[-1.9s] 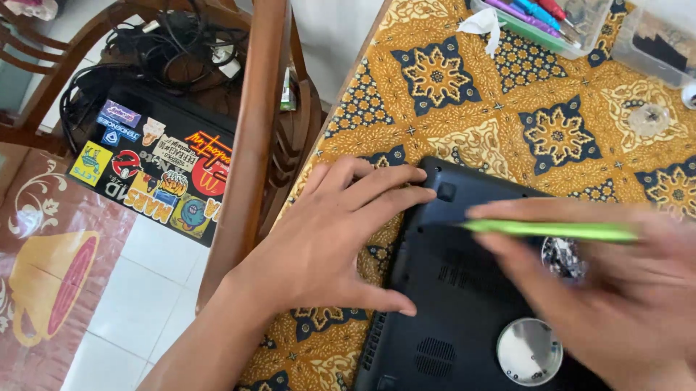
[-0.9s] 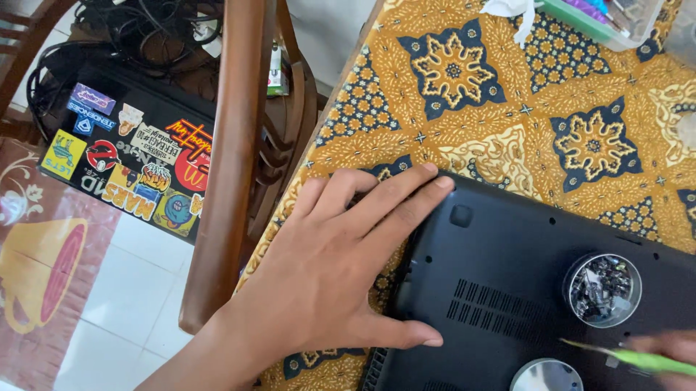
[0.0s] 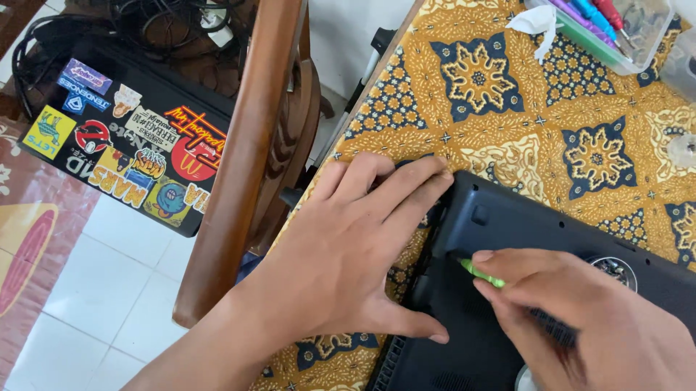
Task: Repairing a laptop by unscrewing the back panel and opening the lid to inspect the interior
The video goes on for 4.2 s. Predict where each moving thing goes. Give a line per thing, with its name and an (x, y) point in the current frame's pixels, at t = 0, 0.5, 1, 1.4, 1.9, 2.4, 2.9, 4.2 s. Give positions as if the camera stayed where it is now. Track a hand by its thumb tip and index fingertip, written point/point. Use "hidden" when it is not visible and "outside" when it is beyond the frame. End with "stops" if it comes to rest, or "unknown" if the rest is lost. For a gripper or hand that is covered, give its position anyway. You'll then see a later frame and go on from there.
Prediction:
green precision screwdriver: (495, 280) (485, 273) (500, 282) (524, 263) (511, 265) (499, 267) (485, 269) hidden
left hand: (449, 347)/(447, 177) (442, 351)/(433, 186) (438, 351)/(441, 187) (435, 355)/(443, 191) (424, 369)/(453, 194) (428, 369)/(461, 197) stops
right hand: (487, 284)/(499, 292) (473, 281)/(484, 285) (494, 289)/(486, 281) (491, 269)/(530, 276) (483, 292)/(463, 259) (506, 284)/(489, 268) (479, 287)/(474, 243) (500, 285)/(501, 297)

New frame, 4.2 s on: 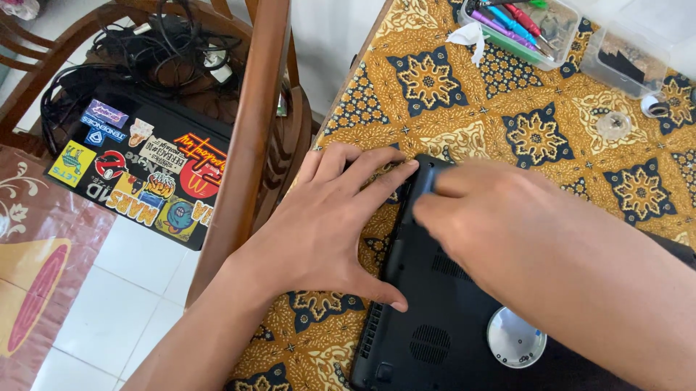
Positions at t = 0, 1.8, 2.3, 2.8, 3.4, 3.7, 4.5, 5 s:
green precision screwdriver: hidden hidden hidden outside outside (666, 330) (684, 307) (682, 310)
left hand: (403, 316)/(413, 165) (477, 276)/(479, 252) (638, 382)/(628, 360) (680, 349)/(675, 333) (660, 296)/(652, 285) (593, 295)/(611, 292) (509, 189)/(549, 183) (486, 190)/(528, 179)

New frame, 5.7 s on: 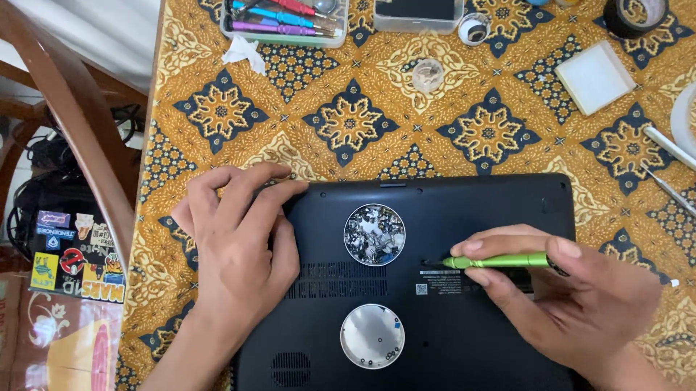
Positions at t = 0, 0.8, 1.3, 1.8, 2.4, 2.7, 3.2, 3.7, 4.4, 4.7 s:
green precision screwdriver: (498, 261) (493, 255) (499, 250) (496, 254) (481, 274) (466, 280) (443, 278) (447, 271) (431, 296) (435, 286)
right hand: (480, 279)/(561, 232) (477, 285)/(541, 220) (479, 280)/(558, 220) (480, 278)/(555, 221) (460, 285)/(516, 259) (461, 286)/(499, 275) (451, 285)/(461, 279) (436, 280)/(458, 265) (435, 296)/(448, 309) (420, 280)/(443, 294)

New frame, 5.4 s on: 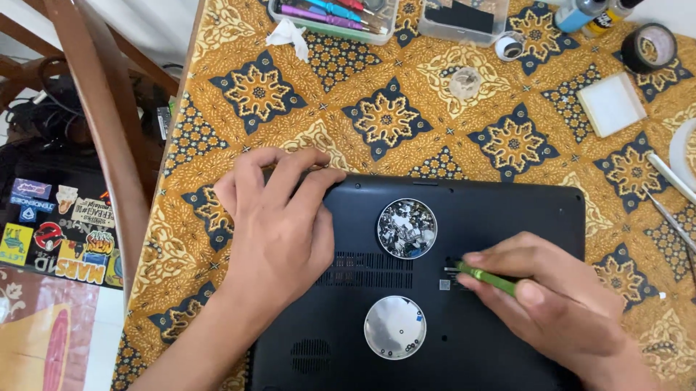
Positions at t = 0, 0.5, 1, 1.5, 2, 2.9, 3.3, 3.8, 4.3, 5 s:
green precision screwdriver: (489, 279) (490, 277) (488, 280) (495, 277) (489, 281) (525, 282) (540, 268) (533, 273) (531, 290) (534, 316)
left hand: (312, 203)/(341, 175) (311, 203)/(341, 175) (308, 203)/(338, 175) (311, 201)/(341, 175) (309, 200)/(342, 175) (321, 203)/(352, 182) (370, 238)/(395, 233) (355, 214)/(392, 223) (368, 216)/(385, 226) (383, 224)/(402, 227)
right hand: (473, 279)/(483, 273) (481, 278)/(498, 277) (465, 281)/(507, 280) (461, 281)/(524, 275) (467, 280)/(494, 276) (484, 283)/(535, 263) (513, 265)/(513, 250) (517, 259)/(511, 258) (527, 276)/(515, 251) (530, 291)/(500, 300)

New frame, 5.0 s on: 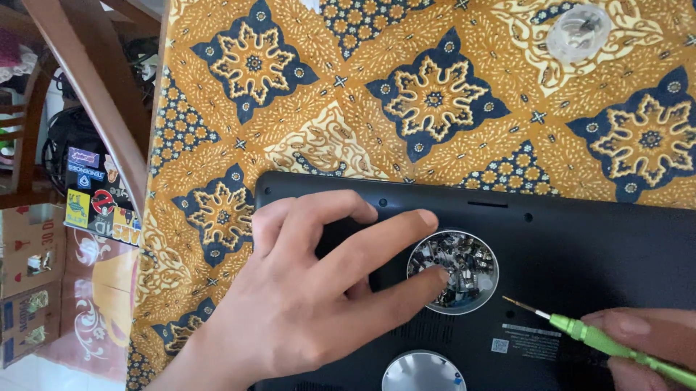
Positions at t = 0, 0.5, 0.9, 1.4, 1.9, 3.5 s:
green precision screwdriver: (620, 350) (613, 358) (591, 364) (603, 362) (592, 361) (561, 330)
left hand: (413, 266)/(441, 276) (364, 258)/(404, 256) (406, 269)/(442, 273) (389, 267)/(399, 283) (383, 262)/(410, 273) (362, 271)/(375, 264)
right hand: (620, 318)/(572, 318) (603, 330)/(581, 349) (577, 349)/(532, 336) (593, 323)/(555, 328) (605, 349)/(547, 325) (556, 359)/(538, 283)

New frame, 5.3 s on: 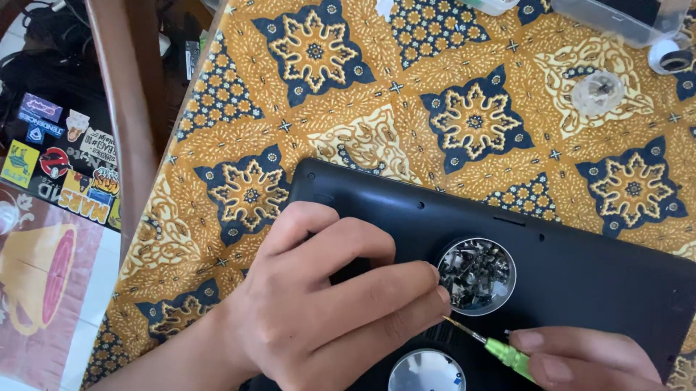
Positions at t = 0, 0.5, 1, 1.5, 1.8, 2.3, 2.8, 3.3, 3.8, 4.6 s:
green precision screwdriver: (522, 365) (516, 363) (346, 352) (289, 291) (256, 308) (252, 296) (285, 273) (292, 276) (272, 288) (260, 285)
left hand: (430, 307)/(439, 294) (434, 315)/(439, 304) (290, 293)/(286, 284) (271, 276)/(283, 263) (241, 274)/(269, 263) (227, 258)/(265, 245) (219, 234)/(269, 220) (219, 223)/(271, 218) (212, 220)/(272, 216) (214, 218)/(274, 214)
right hand: (544, 390)/(521, 342) (540, 382)/(522, 341) (304, 359)/(301, 321) (300, 298)/(279, 259) (287, 306)/(218, 317) (288, 299)/(216, 298) (303, 281)/(272, 242) (290, 285)/(275, 264) (294, 295)/(258, 288) (289, 292)/(235, 276)

